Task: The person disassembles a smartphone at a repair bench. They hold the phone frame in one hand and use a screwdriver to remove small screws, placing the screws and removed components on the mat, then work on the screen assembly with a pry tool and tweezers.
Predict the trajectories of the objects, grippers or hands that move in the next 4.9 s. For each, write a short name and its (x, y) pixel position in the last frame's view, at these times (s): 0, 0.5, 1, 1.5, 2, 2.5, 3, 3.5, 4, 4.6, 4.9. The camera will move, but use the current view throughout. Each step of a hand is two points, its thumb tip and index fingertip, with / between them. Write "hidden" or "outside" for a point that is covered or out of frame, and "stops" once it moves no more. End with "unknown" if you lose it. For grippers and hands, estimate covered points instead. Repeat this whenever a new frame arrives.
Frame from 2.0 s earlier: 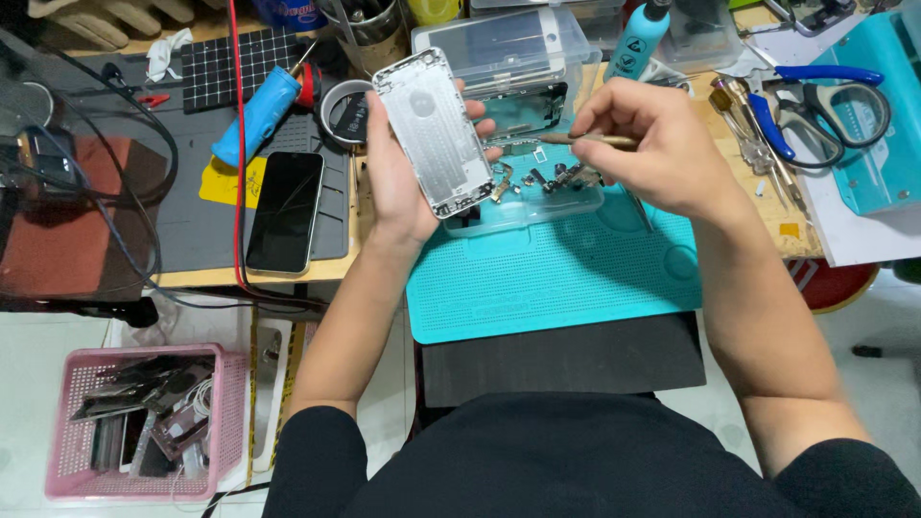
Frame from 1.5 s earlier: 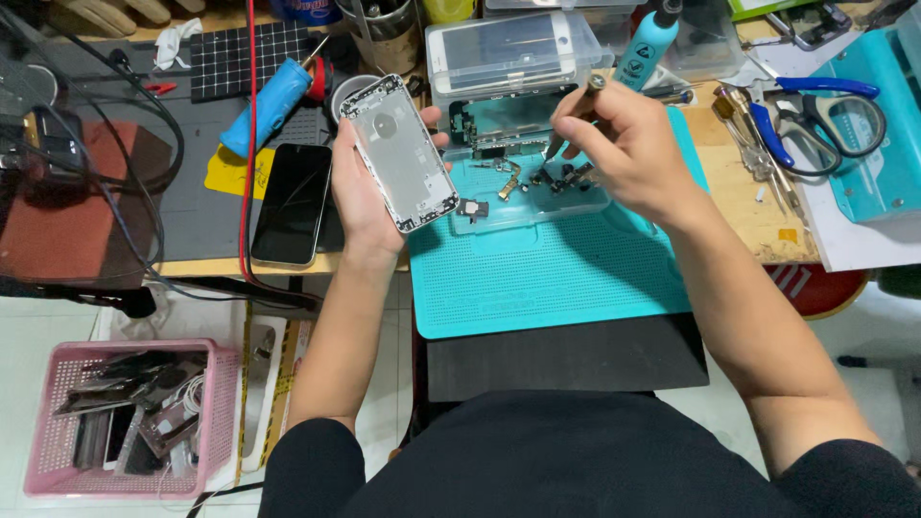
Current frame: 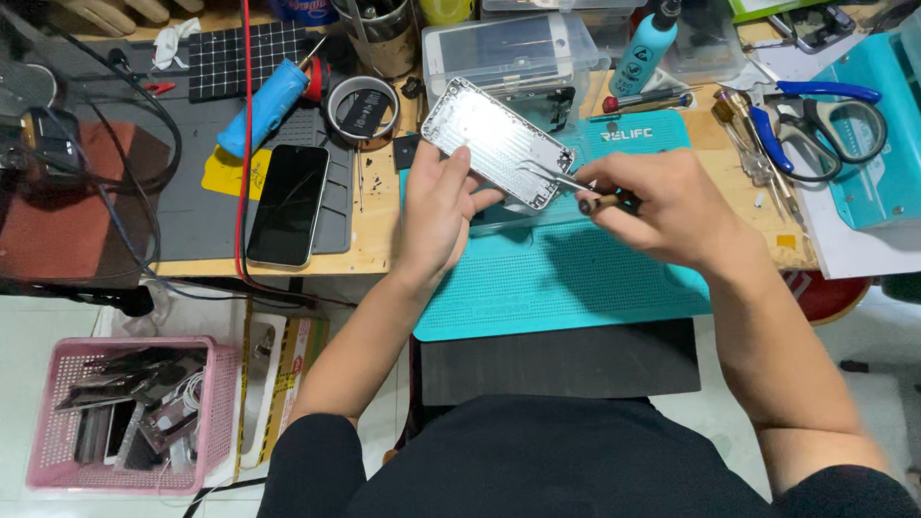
silver phone back housing: (498, 145) (471, 139) (469, 139) (469, 140) (467, 140) (411, 136) (473, 147) (513, 173) stops
brass precision screwdriver: (604, 203) (577, 217) (573, 219) (578, 211) (593, 204) (609, 179) (643, 163) (680, 134) (560, 185) (541, 190) (539, 190)
curved metal tweezers: (564, 180) (544, 198) (541, 199) (546, 189) (556, 181) (577, 169) (633, 153) (645, 184) stops
left hand: (463, 149)/(468, 118) (440, 151)/(442, 117) (441, 150)/(438, 115) (439, 149)/(439, 116) (438, 151)/(437, 116) (378, 153)/(377, 122) (434, 151)/(445, 123) (468, 169)/(497, 148) (478, 169)/(504, 148) (478, 182)/(491, 148) (479, 181)/(492, 147)
right hand: (587, 203)/(579, 179) (561, 217)/(561, 199) (558, 217)/(556, 201) (565, 208)/(560, 192) (573, 196)/(572, 185) (602, 190)/(594, 160) (644, 171)/(667, 164) (699, 105)/(679, 130) (568, 197)/(565, 177) (530, 200)/(550, 190) (525, 197)/(546, 194)

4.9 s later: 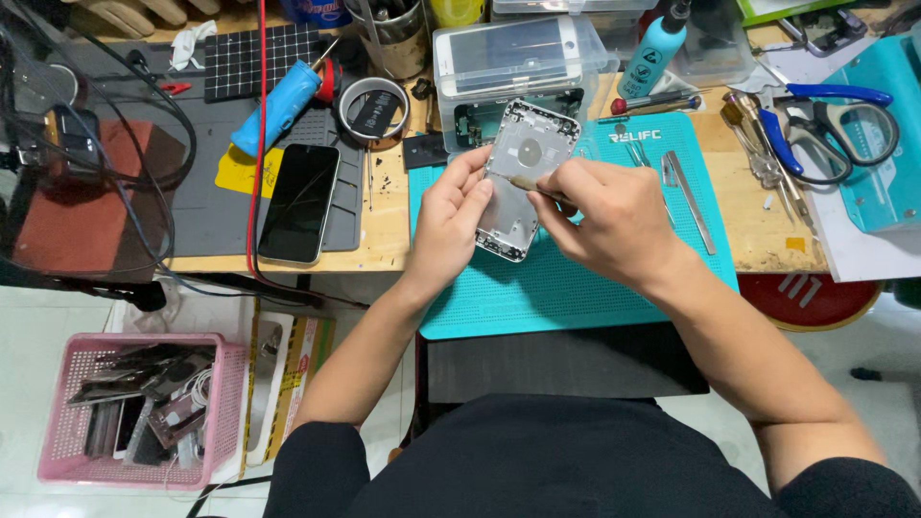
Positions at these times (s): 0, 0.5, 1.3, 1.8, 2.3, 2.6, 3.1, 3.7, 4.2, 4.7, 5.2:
silver phone back housing: (524, 178) (523, 181) (517, 172) (514, 164) (519, 169) (520, 166) (516, 173) (512, 171) (505, 168) stops
brass precision screwdriver: (547, 190) (548, 191) (531, 182) (538, 178) (542, 176) (543, 175) (544, 177) (537, 177) (531, 174) (538, 171) (529, 187)
left hand: (487, 182)/(500, 148) (487, 183)/(500, 150) (488, 179)/(493, 141) (484, 170)/(490, 134) (491, 175)/(496, 138) (489, 167)/(499, 132) (470, 153)/(526, 166) (470, 151)/(533, 172) (463, 148)/(522, 162) (459, 147)/(527, 164) (459, 150)/(517, 156)
right hand: (533, 197)/(554, 194) (530, 198)/(552, 194) (520, 190)/(537, 177) (516, 184)/(523, 162) (520, 180)/(528, 164) (522, 180)/(527, 160) (522, 179)/(520, 169) (519, 182)/(522, 178) (515, 184)/(513, 172) (529, 178)/(526, 168) (515, 193)/(511, 186)

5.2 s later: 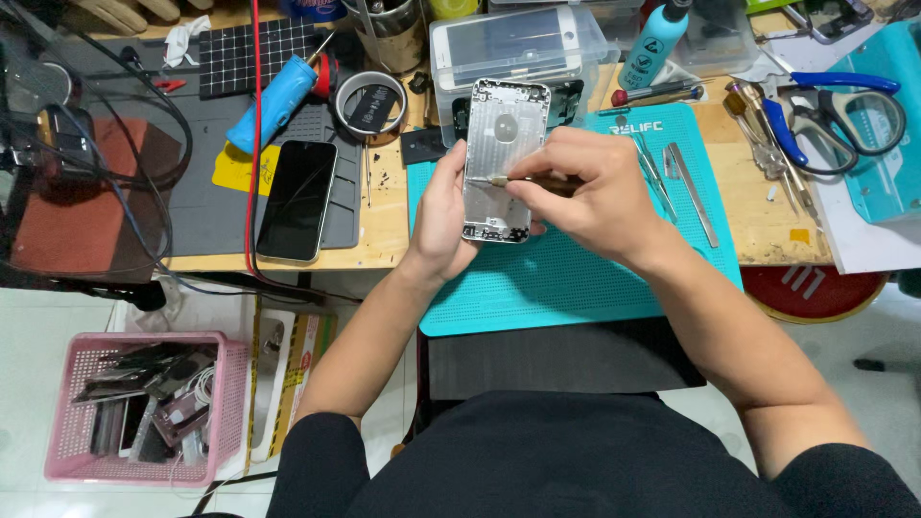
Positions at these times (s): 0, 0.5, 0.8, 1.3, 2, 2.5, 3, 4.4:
silver phone back housing: (505, 161) (505, 161) (505, 160) (508, 161) (510, 162) (509, 158) (505, 157) (417, 144)
brass precision screwdriver: (530, 181) (530, 181) (529, 182) (534, 181) (536, 182) (534, 180) (530, 179) (589, 113)
left hand: (458, 145)/(517, 149) (458, 144)/(514, 145) (458, 143)/(514, 146) (463, 145)/(515, 148) (463, 146)/(509, 144) (464, 143)/(513, 146) (458, 143)/(502, 140) (375, 135)/(437, 117)
right hand: (515, 188)/(511, 180) (512, 188)/(508, 178) (514, 189)/(510, 178) (517, 188)/(518, 183) (517, 187)/(516, 181) (517, 192)/(512, 172) (515, 188)/(513, 173) (577, 118)/(578, 118)

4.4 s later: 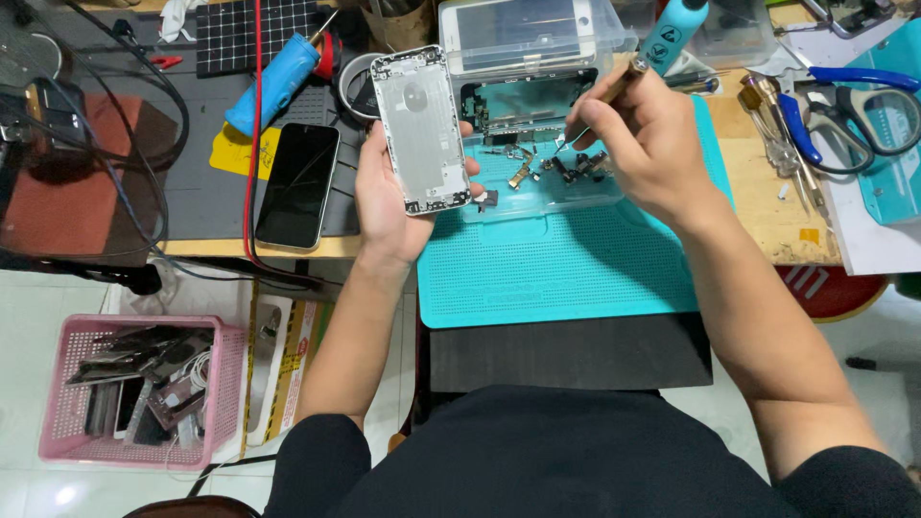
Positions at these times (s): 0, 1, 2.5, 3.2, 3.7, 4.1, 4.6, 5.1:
silver phone back housing: (422, 131) (524, 159) (510, 167) stops
brass precision screwdriver: (600, 104) (567, 118) (534, 171) stops
left hand: (378, 121)/(443, 103) (482, 142)/(545, 155) (470, 163)/(487, 126) (473, 165)/(490, 126) (468, 162)/(487, 121) stops
right hand: (588, 109)/(588, 109) (544, 132)/(563, 107) (524, 180)/(530, 160) (525, 183)/(527, 161) (521, 182)/(524, 161) (518, 180)/(517, 160) stops

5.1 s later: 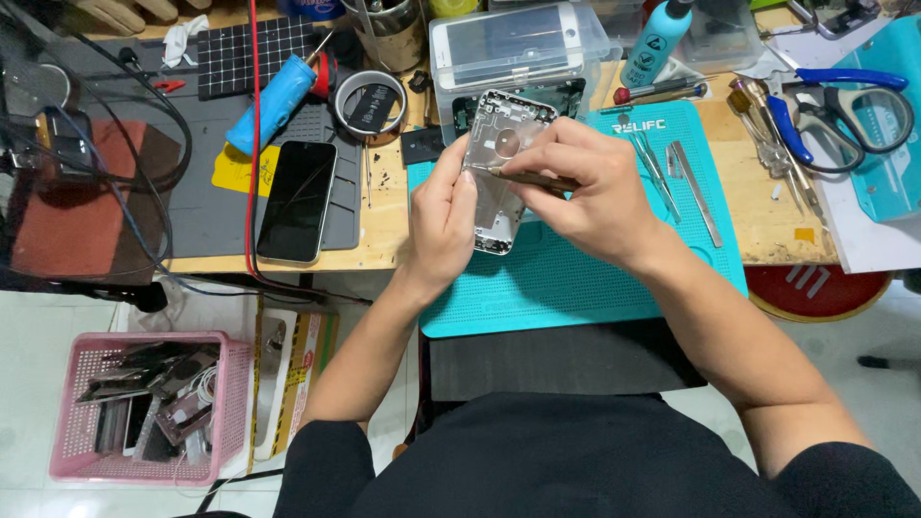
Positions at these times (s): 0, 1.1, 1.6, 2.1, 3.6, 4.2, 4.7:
silver phone back housing: (505, 171) (406, 140) (407, 138) (450, 152) (467, 144) (470, 158) (544, 210)
brass precision screwdriver: (532, 178) (598, 142) (579, 120) (568, 117) (556, 167) (563, 141) (588, 108)
left hand: (466, 170)/(479, 129) (381, 150)/(389, 114) (377, 142)/(405, 107) (405, 133)/(474, 117) (431, 131)/(487, 118) (482, 186)/(440, 100) (474, 146)/(558, 165)
right hand: (513, 185)/(508, 169) (586, 151)/(586, 138) (568, 127)/(570, 127) (553, 115)/(550, 118) (545, 181)/(548, 165) (545, 158)/(546, 173) (562, 124)/(558, 129)

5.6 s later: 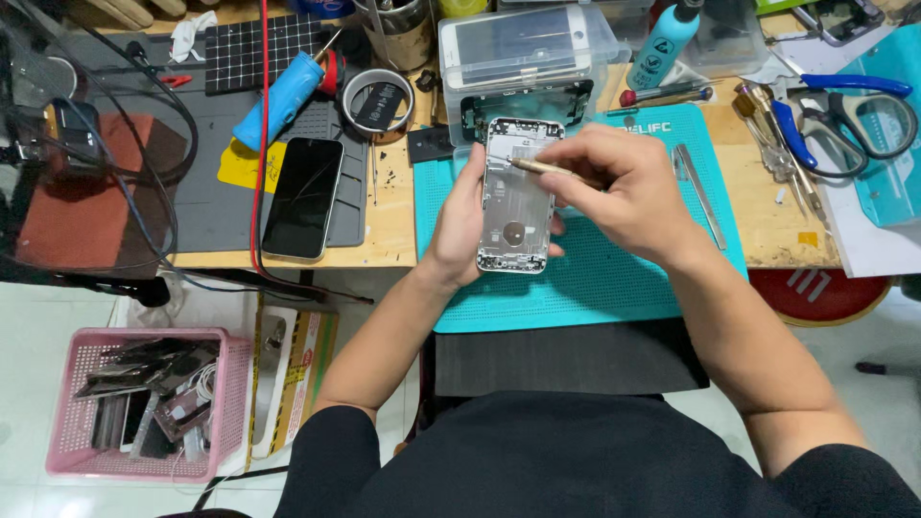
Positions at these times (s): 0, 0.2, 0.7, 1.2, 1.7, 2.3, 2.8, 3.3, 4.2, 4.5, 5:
right hand: (551, 181)/(547, 161) (545, 181)/(546, 161) (548, 181)/(546, 163) (545, 181)/(543, 164) (544, 183)/(540, 163) (534, 178)/(535, 164) (529, 179)/(542, 179) (529, 177)/(531, 173) (527, 172)/(521, 170) stops

